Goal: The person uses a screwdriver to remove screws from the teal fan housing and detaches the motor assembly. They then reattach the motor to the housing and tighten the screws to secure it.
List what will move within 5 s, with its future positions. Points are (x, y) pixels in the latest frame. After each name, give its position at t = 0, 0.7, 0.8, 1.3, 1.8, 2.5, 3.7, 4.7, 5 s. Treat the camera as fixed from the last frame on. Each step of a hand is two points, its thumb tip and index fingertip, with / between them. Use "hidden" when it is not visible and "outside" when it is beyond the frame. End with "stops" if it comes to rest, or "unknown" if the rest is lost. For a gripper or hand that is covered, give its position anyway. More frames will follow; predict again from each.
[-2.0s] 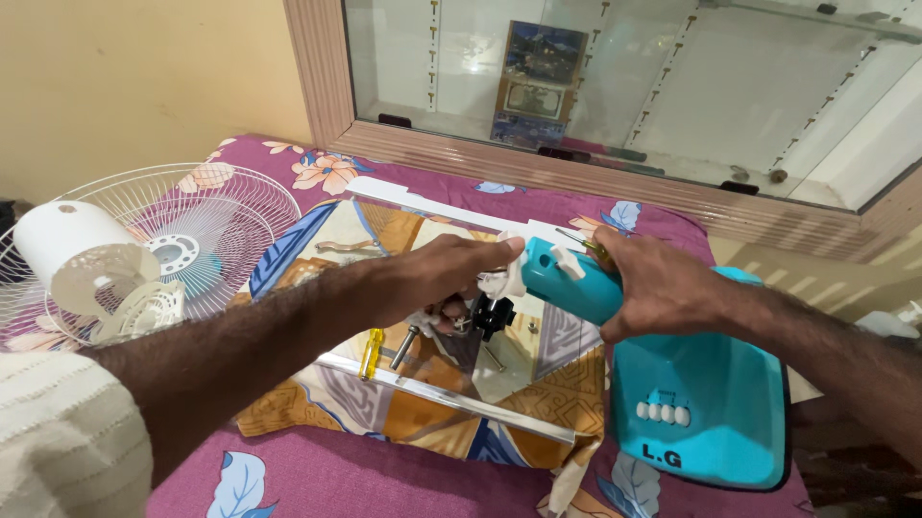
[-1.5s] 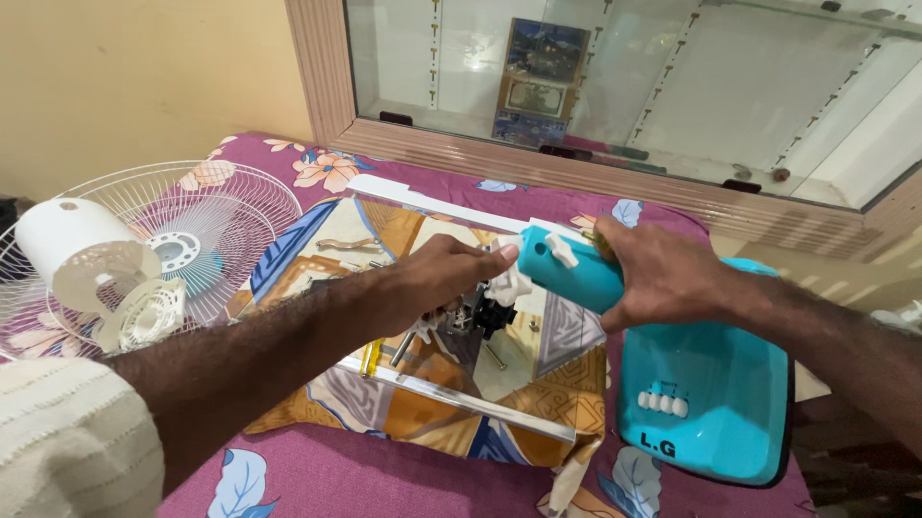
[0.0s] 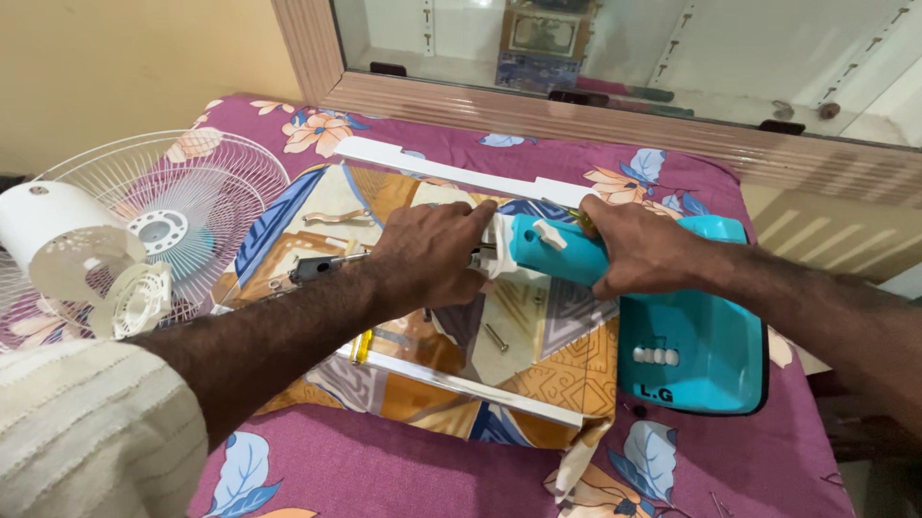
teal fan base housing: (660, 302) (663, 293) (662, 294) (663, 292) (677, 275) (677, 275) (677, 275) (672, 295) (677, 313)
grey metal fan motor: (432, 248) (437, 233) (437, 232) (437, 233) (441, 241) (439, 228) (437, 231) (433, 232) (437, 241)
small yellow-handled screwdriver: (583, 220) (566, 220) (567, 220) (603, 228) (520, 337) (530, 342) (656, 259) hidden hidden
white plastic neck bracket: (500, 248) (490, 280) (489, 279) (483, 293) (496, 292) (496, 292) (496, 292) (565, 258) (557, 291)
left hand: (481, 291)/(488, 204) (487, 319)/(471, 250) (482, 314)/(468, 252) (470, 304)/(484, 238) (431, 327)/(463, 251) (458, 320)/(462, 280) (495, 316)/(480, 256) (539, 323)/(506, 227) (554, 322)/(530, 235)
right hand: (596, 294)/(593, 231) (588, 298)/(576, 231) (591, 297)/(580, 231) (566, 262)/(609, 243) (508, 352)/(514, 332) (533, 356)/(541, 336) (623, 262)/(614, 254) (592, 282)/(600, 220) (592, 301)/(608, 233)

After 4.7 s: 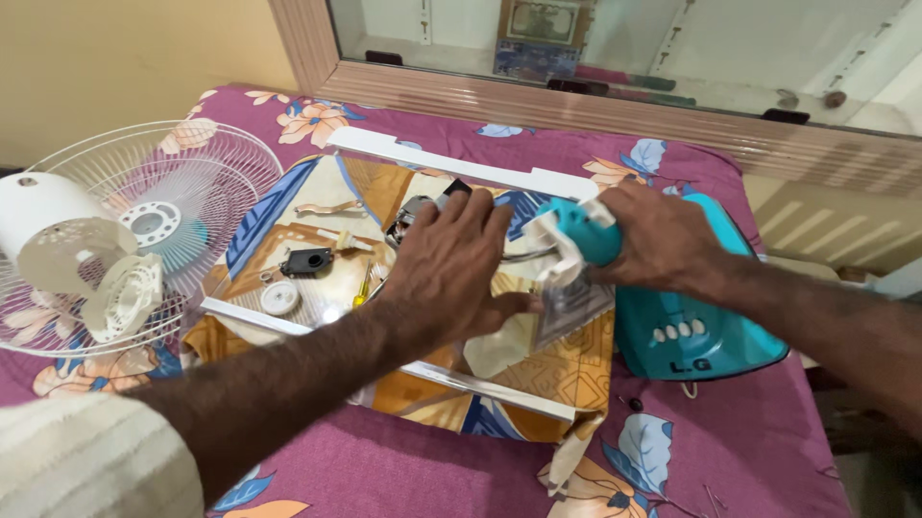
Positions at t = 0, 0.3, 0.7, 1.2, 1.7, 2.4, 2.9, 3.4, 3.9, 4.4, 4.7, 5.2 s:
teal fan base housing: (670, 288) (674, 305) (692, 311) (680, 341) (669, 344) (661, 345) (661, 344) (659, 347) (662, 349) stops
small yellow-handled screwdriver: hidden hidden hidden hidden (635, 241) (582, 244) (634, 236) (585, 215) (573, 231) (558, 240) (572, 214) (566, 221)
white plastic neck bracket: (555, 249) (540, 283) (497, 325) (492, 319) (548, 281) (530, 283) (520, 283) (504, 287) (498, 287) (494, 287) (488, 290) (482, 293)
left hand: (534, 316)/(500, 218) (548, 315)/(524, 227) (532, 324)/(516, 218) (541, 301)/(536, 228) (561, 285)/(537, 215) (539, 298)/(542, 230) (537, 300)/(541, 231) (534, 303)/(532, 224) (535, 304)/(541, 228) (530, 306)/(532, 234) (527, 313)/(537, 235) (525, 319)/(533, 233)
right hand: (589, 274)/(597, 212) (588, 293)/(605, 225) (592, 310)/(608, 241) (584, 317)/(611, 245) (593, 238)/(613, 258) (554, 253)/(580, 266) (603, 251)/(592, 259) (541, 239)/(551, 241) (547, 264)/(554, 253) (534, 273)/(539, 250) (532, 273)/(537, 233) (529, 251)/(527, 238)

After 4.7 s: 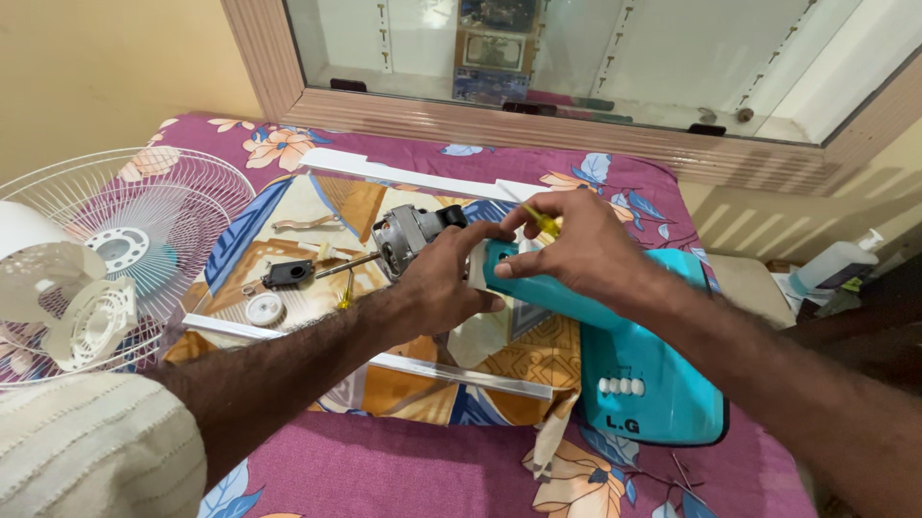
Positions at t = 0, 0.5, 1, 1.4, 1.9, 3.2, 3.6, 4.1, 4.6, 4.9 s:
teal fan base housing: (622, 334) (625, 336) (621, 330) (633, 310) (634, 308) (621, 328) (630, 358) (622, 292) (622, 334) (616, 333)
small yellow-handled screwdriver: (536, 216) (531, 223) (576, 216) (559, 336) hidden (573, 238) (568, 261) (561, 295) (540, 269) (510, 272)
white plastic neck bracket: (477, 265) (475, 269) (471, 268) (492, 248) (501, 246) (450, 304) (432, 324) hidden hidden hidden
left hand: (502, 310)/(505, 238) (501, 316)/(502, 237) (492, 310)/(492, 243) (507, 294)/(508, 226) (499, 302)/(519, 219) (489, 277)/(453, 263) (463, 313)/(465, 286) (468, 336)/(472, 295) (459, 333)/(456, 309) (451, 345)/(453, 315)
right hand: (505, 271)/(506, 235) (500, 252)/(496, 242) (543, 222)/(550, 239) (530, 341)/(527, 327) (522, 327)/(535, 327) (551, 257)/(545, 259) (546, 340)/(538, 305) (575, 352)/(548, 279) (526, 294)/(510, 272) (520, 294)/(516, 284)

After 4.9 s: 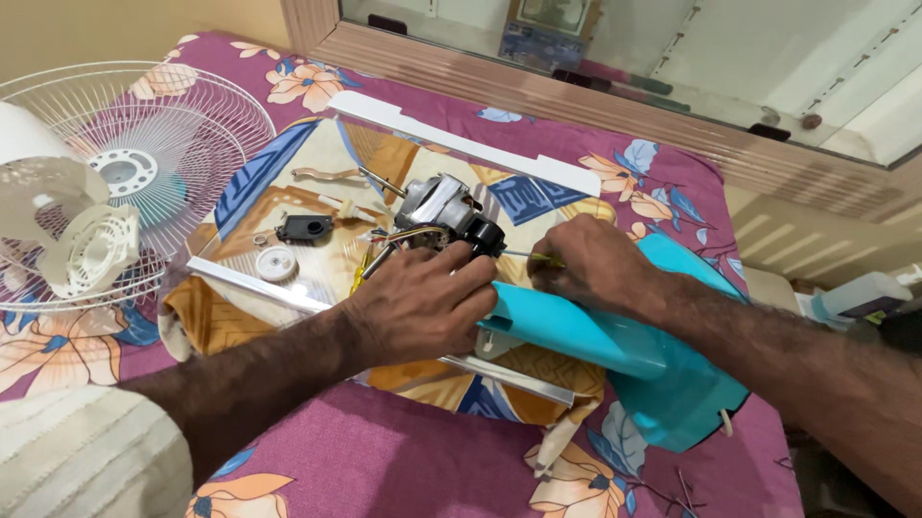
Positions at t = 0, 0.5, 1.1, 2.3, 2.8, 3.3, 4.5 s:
small yellow-handled screwdriver: (536, 258) (534, 237) (557, 248) (562, 248) (546, 237) (567, 224) (579, 231)
left hand: (466, 328)/(474, 298) (465, 325)/(478, 286) (479, 314)/(490, 293) (484, 322)/(497, 286) (488, 311)/(497, 284) (497, 300)/(519, 267) (500, 288)/(510, 264)
right hand: (543, 283)/(540, 271) (497, 274)/(485, 264) (515, 288)/(504, 273) (522, 294)/(516, 271) (526, 253)/(529, 248) (545, 251)/(529, 239) (584, 259)/(542, 229)

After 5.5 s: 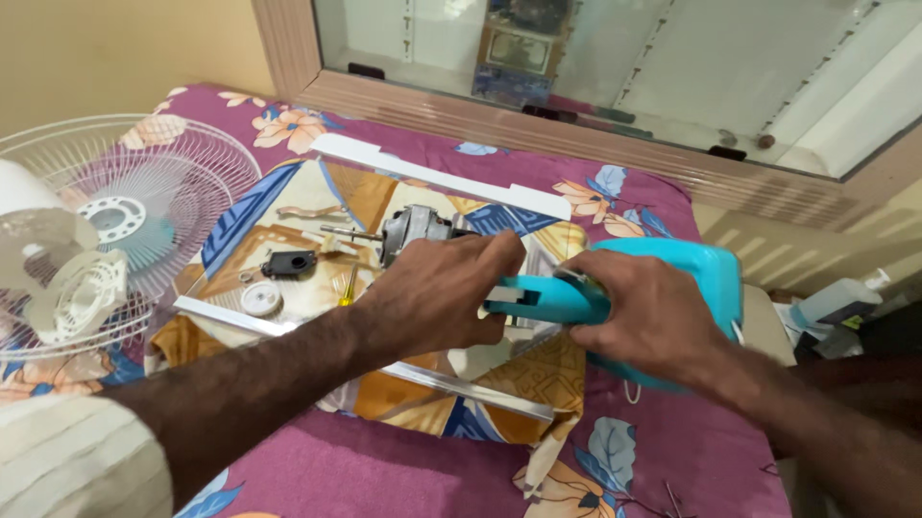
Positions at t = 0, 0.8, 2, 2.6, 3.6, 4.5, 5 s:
teal fan base housing: (641, 307) (642, 297) (647, 339) (649, 340) (648, 342) (652, 336) (653, 335)
small yellow-handled screwdriver: (572, 276) hidden (546, 235) (549, 252) (553, 247) (548, 265) (570, 264)
white plastic neck bracket: (503, 298) (507, 303) (491, 309) (491, 312) (489, 314) (502, 285) (496, 277)
left hand: (496, 331)/(504, 269) (533, 270)/(500, 265) (510, 264)/(497, 274) (509, 265)/(492, 276) (509, 269)/(499, 282) (530, 335)/(511, 269) (508, 320)/(508, 267)
right hand: (566, 334)/(559, 268) (574, 316)/(551, 238) (525, 274)/(540, 244) (518, 273)/(531, 262) (536, 264)/(540, 291) (545, 287)/(533, 270) (549, 291)/(536, 260)

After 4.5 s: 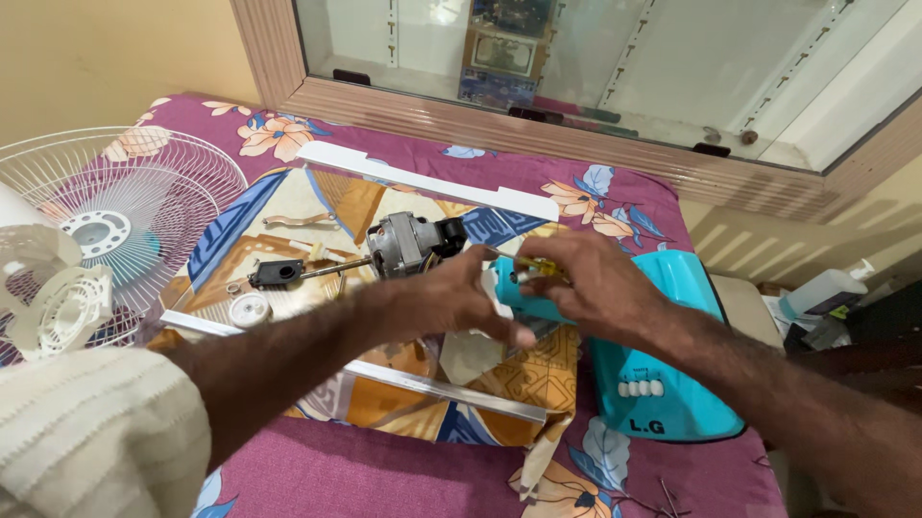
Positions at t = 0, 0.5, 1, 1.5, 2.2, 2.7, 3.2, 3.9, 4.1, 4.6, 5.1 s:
small yellow-handled screwdriver: (537, 266) (559, 264) (537, 261) (536, 233) (572, 273) (562, 275) (544, 275) (542, 271) (546, 265) (541, 269) (533, 264)
white plastic neck bracket: (493, 288) (486, 279) (478, 277) stops
left hand: (521, 337)/(501, 271) (499, 322)/(498, 269) (509, 313)/(487, 263) stops
right hand: (534, 288)/(522, 271) (538, 292)/(525, 262) (514, 285)/(529, 265) (519, 261)/(522, 253) (555, 279)/(559, 272) (544, 272)/(557, 273) (530, 282)/(553, 265) (530, 270)/(555, 269) (519, 277)/(558, 257) (544, 280)/(550, 249) (527, 272)/(544, 250)

